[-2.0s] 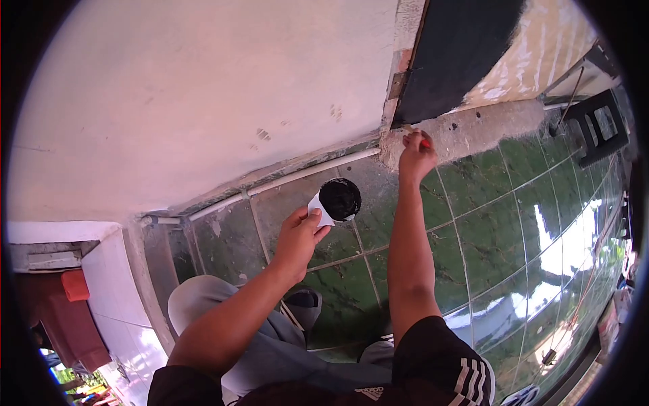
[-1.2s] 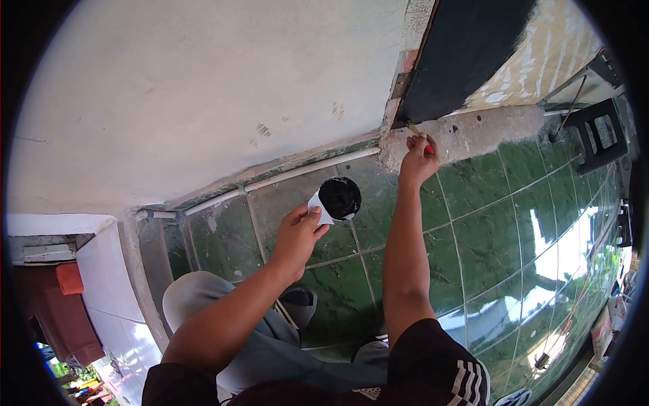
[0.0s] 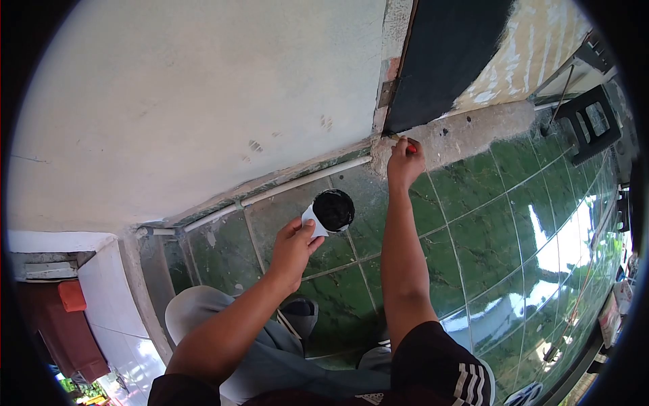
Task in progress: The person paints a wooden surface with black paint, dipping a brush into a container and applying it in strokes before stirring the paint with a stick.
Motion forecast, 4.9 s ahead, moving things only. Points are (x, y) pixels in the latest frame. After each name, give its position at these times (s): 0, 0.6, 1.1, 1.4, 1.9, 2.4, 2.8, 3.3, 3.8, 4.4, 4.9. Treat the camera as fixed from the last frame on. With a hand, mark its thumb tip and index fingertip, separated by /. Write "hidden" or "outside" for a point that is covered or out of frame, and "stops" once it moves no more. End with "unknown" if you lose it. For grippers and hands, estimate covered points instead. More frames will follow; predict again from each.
white cup of black paint: (330, 212) (329, 212) (331, 213) (330, 213) (329, 212) (328, 211) (329, 210) (331, 211) (331, 211) (385, 201) (408, 201)
paintbrush with red-tipped handle: (403, 142) (413, 133) (422, 124) (400, 151) (414, 143) (407, 144) (405, 141) (418, 118) (435, 138) (495, 82) (549, 36)
right hand: (407, 137)/(405, 140) (424, 140)/(418, 135) (434, 128)/(428, 124) (408, 151)/(405, 151) (422, 146)/(418, 143) (413, 141)/(410, 142) (411, 137)/(408, 138) (427, 116)/(421, 115) (443, 137)/(438, 136) (513, 97)/(506, 91) (562, 52)/(557, 47)

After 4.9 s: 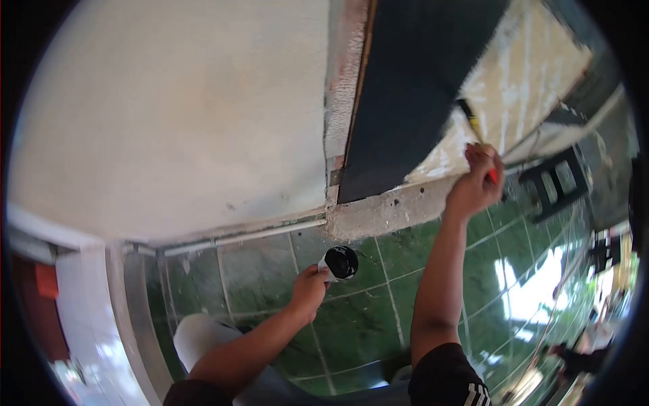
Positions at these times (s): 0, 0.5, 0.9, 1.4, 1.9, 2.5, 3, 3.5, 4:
white cup of black paint: (339, 264) (371, 281) (340, 385) outside outside outside outside outside outside
paintbrush with red-tipped handle: (478, 134) (413, 201) (426, 165) (461, 116) (423, 135) (408, 145) (380, 189) (379, 208) (401, 158)
left hand: (326, 267)/(332, 269) (357, 296)/(359, 291) outside/(325, 394) outside outside outside outside outside outside
right hand: (487, 149)/(485, 143) (418, 208)/(419, 205) (423, 185)/(425, 177) (449, 135)/(445, 123) (422, 143)/(415, 141) (411, 148)/(402, 144) (384, 195)/(379, 188) (380, 211)/(374, 210) (404, 167)/(399, 161)

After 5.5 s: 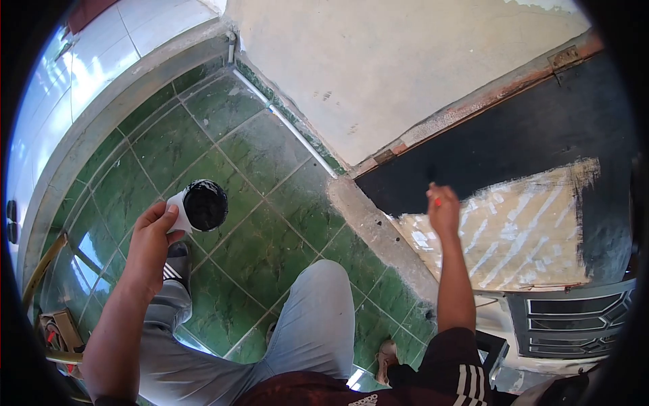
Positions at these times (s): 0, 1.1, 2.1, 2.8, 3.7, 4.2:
white cup of black paint: (200, 206) (208, 199) (222, 194) (228, 216) (270, 199) (233, 238)
paintbrush with red-tipped handle: (434, 190) (490, 202) (487, 201) (453, 203) (406, 204) (399, 209)
left hand: (171, 205)/(176, 204) (181, 194)/(181, 194) (197, 187)/(196, 186) (195, 212)/(199, 209) (252, 188)/(250, 190) (214, 231)/(212, 232)
right hand: (434, 195)/(432, 187) (488, 210)/(489, 202) (484, 211)/(486, 199) (451, 206)/(454, 199) (405, 206)/(405, 203) (396, 210)/(395, 207)

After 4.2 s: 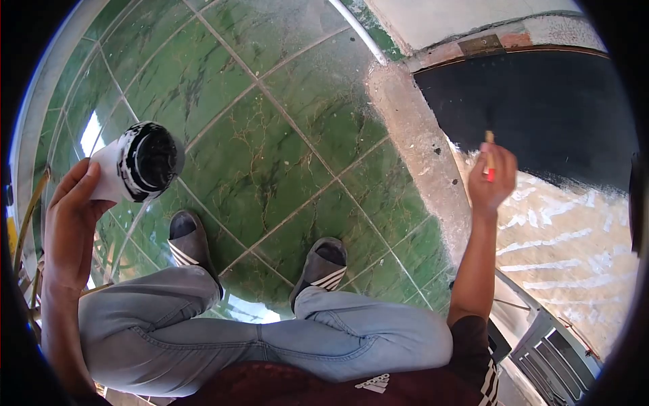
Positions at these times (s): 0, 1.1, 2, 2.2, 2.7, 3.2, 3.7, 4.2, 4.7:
white cup of black paint: (140, 162) (210, 124) (202, 125) (208, 123) (211, 125) (210, 128) (213, 134) (243, 150) (288, 133)
paintbrush with red-tipped handle: (490, 148) (433, 135) (470, 128) (438, 132) (478, 122) (585, 206) (553, 180) (487, 179) (585, 209)
left hand: (88, 162)/(106, 157) (154, 107)/(161, 109) (145, 110)/(155, 112) (153, 106)/(162, 109) (157, 108)/(168, 109) (155, 114)/(163, 113) (159, 121)/(167, 118) (195, 133)/(204, 130) (249, 109)/(259, 113)
right hand: (484, 147)/(485, 141) (431, 142)/(431, 132) (461, 130)/(462, 125) (439, 135)/(438, 128) (471, 135)/(471, 120) (578, 201)/(583, 200) (549, 183)/(553, 178) (482, 192)/(485, 181) (570, 220)/(577, 214)

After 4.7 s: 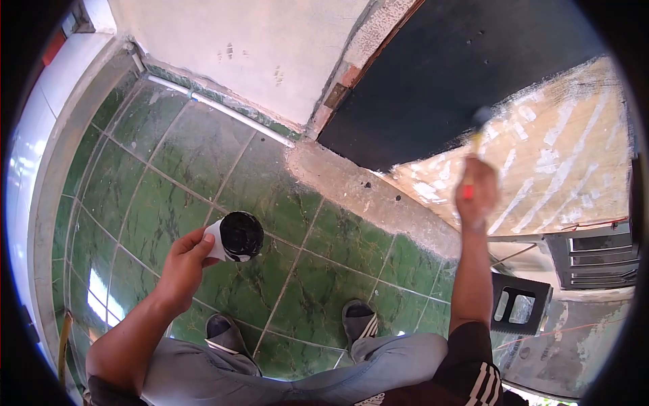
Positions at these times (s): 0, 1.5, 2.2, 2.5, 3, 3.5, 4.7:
white cup of black paint: (235, 238) (341, 211) (361, 230) (356, 231) (363, 232) stops
paintbrush with red-tipped handle: (475, 147) (361, 212) (376, 236) (385, 246) (396, 236) (411, 224) (460, 194)
left hand: (209, 234)/(216, 232) (333, 213)/(323, 202) (346, 231)/(341, 217) (338, 231)/(333, 221) (348, 232)/(343, 222) (343, 227)/(346, 231) (340, 229)/(344, 227)
right hand: (468, 166)/(468, 158) (367, 214)/(364, 209) (383, 235)/(378, 232) (396, 248)/(392, 244) (408, 239)/(408, 235) (427, 227)/(428, 221) (490, 192)/(483, 188)

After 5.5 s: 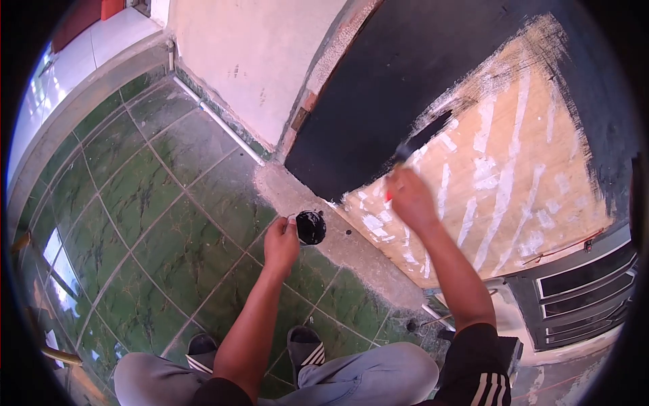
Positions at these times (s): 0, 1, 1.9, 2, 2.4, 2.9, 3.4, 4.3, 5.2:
paintbrush with red-tipped handle: (399, 167) (497, 77) hidden (556, 29) (485, 103) (418, 151) (523, 98) (364, 200) (372, 193)
left hand: (290, 220)/(295, 226) (293, 210)/(298, 218) (293, 212)/(297, 217) (291, 215)/(294, 219) (285, 212)/(288, 215) (288, 214)/(293, 220) (292, 215)/(295, 221) (285, 218)/(288, 225) (283, 219)/(286, 229)
right hand: (395, 190)/(390, 181) (495, 78)/(494, 76) unknown

